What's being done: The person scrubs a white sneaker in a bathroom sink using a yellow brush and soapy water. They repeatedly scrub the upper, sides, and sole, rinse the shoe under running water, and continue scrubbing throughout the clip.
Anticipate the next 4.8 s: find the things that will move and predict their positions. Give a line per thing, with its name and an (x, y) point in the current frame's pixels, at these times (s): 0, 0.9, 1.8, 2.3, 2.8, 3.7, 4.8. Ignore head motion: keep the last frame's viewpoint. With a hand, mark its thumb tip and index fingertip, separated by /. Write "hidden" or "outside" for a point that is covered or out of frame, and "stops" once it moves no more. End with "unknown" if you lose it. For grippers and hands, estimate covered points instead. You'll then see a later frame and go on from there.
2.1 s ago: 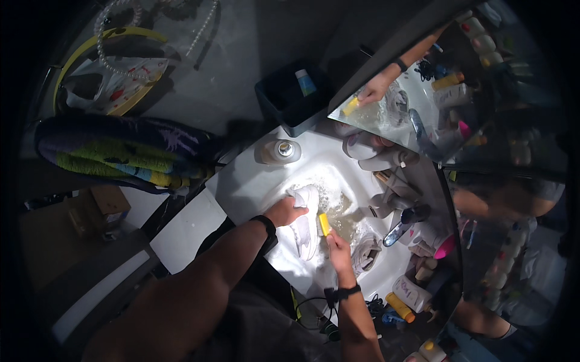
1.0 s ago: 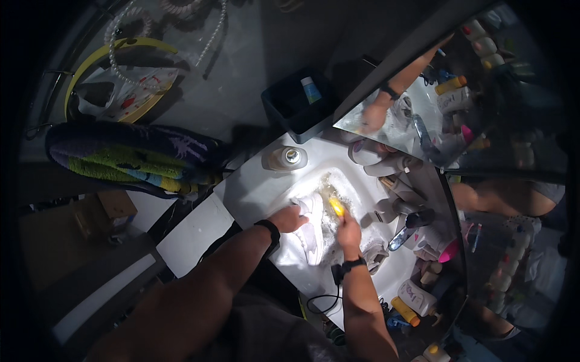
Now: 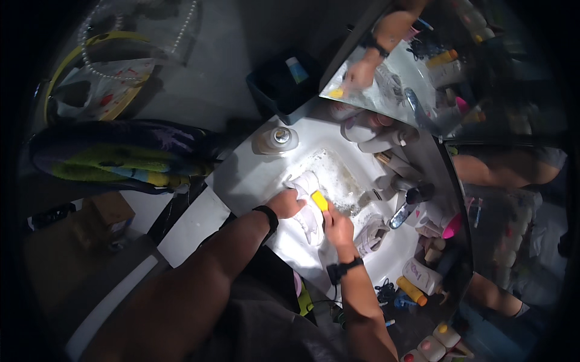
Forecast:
white sneaker: (308, 208) (332, 204) (311, 216) (290, 213) (291, 215) (312, 232) (323, 198)
yellow scrub brush: (320, 201) (354, 201) (331, 243) (347, 241) (331, 245) (335, 243) (341, 218)
left hand: (305, 201)/(294, 199) (333, 216)/(331, 207) (307, 239)/(309, 232) (312, 243)/(311, 243) (316, 249)/(312, 247) (296, 240)/(296, 234) (312, 202)/(303, 191)
right hand: (327, 216)/(329, 205) (354, 219)/(362, 208) (331, 259)/(335, 252) (344, 250)/(346, 254) (332, 259)/(335, 261) (336, 255)/(336, 253) (342, 223)/(339, 226)

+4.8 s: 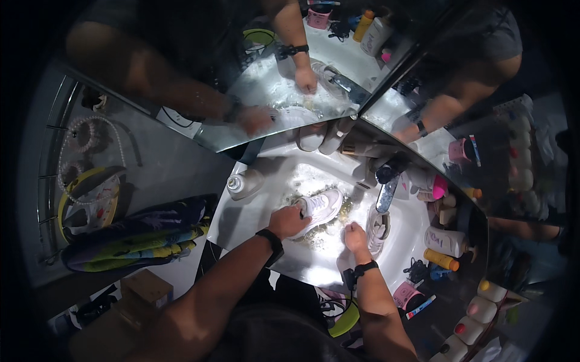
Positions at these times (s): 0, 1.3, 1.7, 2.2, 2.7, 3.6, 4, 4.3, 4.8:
white sneaker: (317, 210) (315, 210) (321, 197) (316, 198) (307, 199) (312, 197) (323, 217) (321, 213) (310, 209)
yellow scrub brush: (347, 220) (359, 215) (310, 211) (306, 219) (351, 223) (344, 226) (338, 195) (342, 202) (312, 214)
left hand: (309, 219)/(298, 212) (303, 207)/(309, 214) (302, 204)/(310, 210) (299, 203)/(309, 212) (296, 210)/(297, 212) (299, 196)/(300, 200) (318, 216)/(311, 226) (312, 212)/(305, 218) (305, 215)/(301, 215)
right hand: (350, 224)/(349, 227) (355, 227)/(359, 222) (312, 231)/(315, 219) (307, 225)/(309, 213) (349, 231)/(352, 230) (346, 227)/(348, 229) (338, 211)/(343, 218) (339, 217)/(345, 221) (321, 218)/(323, 223)

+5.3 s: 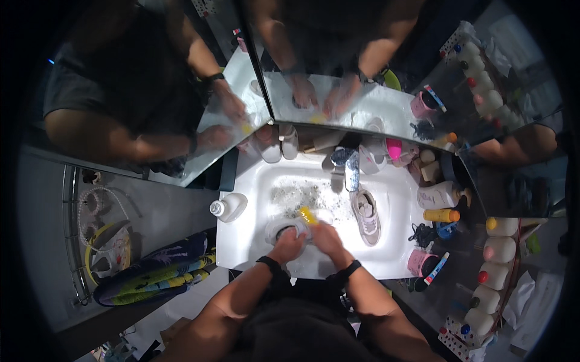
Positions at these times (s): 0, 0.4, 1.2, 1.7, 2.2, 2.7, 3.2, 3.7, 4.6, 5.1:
white sneaker: (292, 228) (301, 219) (295, 221) (289, 214) (285, 223) (285, 219) (286, 217) stops
yellow scrub brush: (308, 215) (345, 215) (298, 214) (345, 208) (290, 203) (307, 181) (299, 223) (297, 220) (294, 198) (293, 203)
left hand: (305, 234)/(301, 234) (292, 217)/(295, 219) (275, 210)/(289, 212) (283, 213)/(286, 217) (278, 219)/(281, 230) (280, 224)/(278, 224) (286, 224)/(283, 226) (284, 223)/(282, 227) (283, 224)/(286, 234) (287, 224)/(283, 229)
right hand: (309, 227)/(314, 230) (343, 223)/(346, 228) (300, 225)/(306, 231) (339, 213)/(341, 220) (295, 214)/(300, 222) (308, 187)/(317, 194) (301, 226)/(313, 231) (300, 228)/(312, 232) (297, 213)/(308, 221) (295, 211)/(307, 218)

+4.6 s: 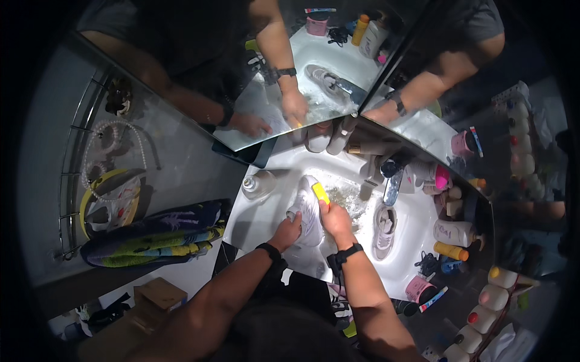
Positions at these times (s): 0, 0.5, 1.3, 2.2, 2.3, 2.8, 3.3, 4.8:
white sneaker: (307, 210) (305, 206) (348, 205) (376, 246) (379, 259) (351, 317) (325, 302) (332, 301)
white sneaker: (384, 230) (384, 230) (384, 230) (384, 230) (384, 230) (384, 230) (384, 230) (371, 232)
yellow scrub brush: (320, 193) (317, 197) (378, 234) (396, 265) (395, 281) (358, 331) (332, 310) (348, 312)
left hand: (300, 215)/(298, 226) (304, 217)/(297, 220) (324, 214)/(337, 205) (315, 229)/(316, 228) (302, 230)/(303, 229) (292, 224)/(293, 223) (292, 227)/(291, 227) (356, 227)/(366, 211)
right hand: (319, 209)/(326, 220) (318, 206)/(326, 216) (350, 246)/(356, 244) (366, 259)/(374, 254) (368, 271)/(375, 265) (341, 321)/(341, 324) (319, 308)/(318, 306) (336, 316)/(335, 319)

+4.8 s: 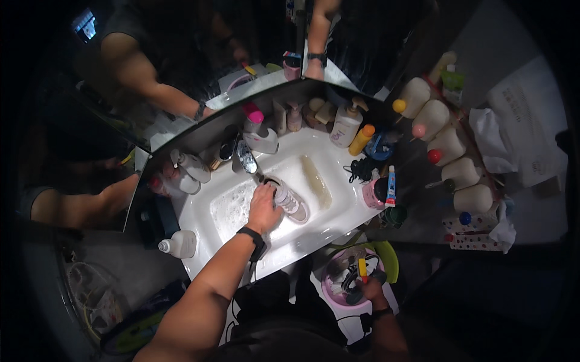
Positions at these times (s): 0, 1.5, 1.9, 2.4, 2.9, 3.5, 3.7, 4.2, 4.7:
white sneaker: (286, 200) (269, 220) (262, 223) stops
yellow scrub brush: (362, 268) (307, 196) (264, 211) (286, 215) (265, 213) (281, 214) (292, 221) (286, 221) (269, 221)
left hand: (278, 208)/(272, 191) (259, 212)/(258, 221) (252, 207)/(259, 223) stops
right hand: (356, 281)/(360, 283) (306, 198)/(311, 204) (274, 214)/(285, 218) (278, 217)/(292, 222) (276, 217)/(290, 224) (284, 218)/(297, 222) (290, 222)/(304, 223) (288, 221)/(298, 215) (278, 220)/(289, 213)

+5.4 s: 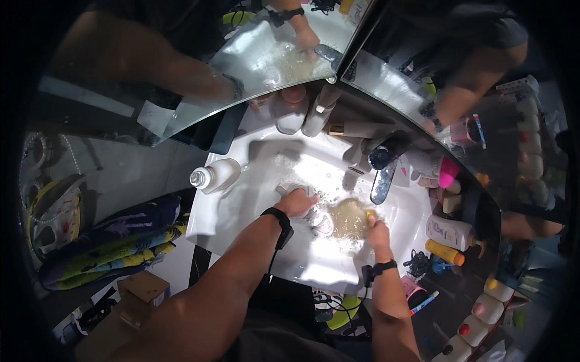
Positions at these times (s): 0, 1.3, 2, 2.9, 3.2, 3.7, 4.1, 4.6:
white sneaker: (313, 214) (307, 199) (291, 205) (294, 213) (293, 200) (296, 203) (290, 202) (292, 198)
yellow scrub brush: (371, 215) (296, 208) (359, 211) (304, 203) (301, 205) (307, 174) (297, 174) (304, 166)
left hand: (319, 199)/(305, 202) (282, 195)/(299, 200) (295, 206)/(293, 207) (294, 200)/(292, 208) (290, 195)/(289, 200) (287, 198)/(286, 208) (284, 200)/(282, 210) (288, 199)/(284, 212)
right hand: (366, 216)/(367, 226) (307, 215)/(309, 226) (356, 220)/(357, 228) (309, 210)/(314, 218) (298, 209)/(305, 218) (309, 193)/(317, 201) (301, 193)/(310, 199) (307, 178)/(315, 186)

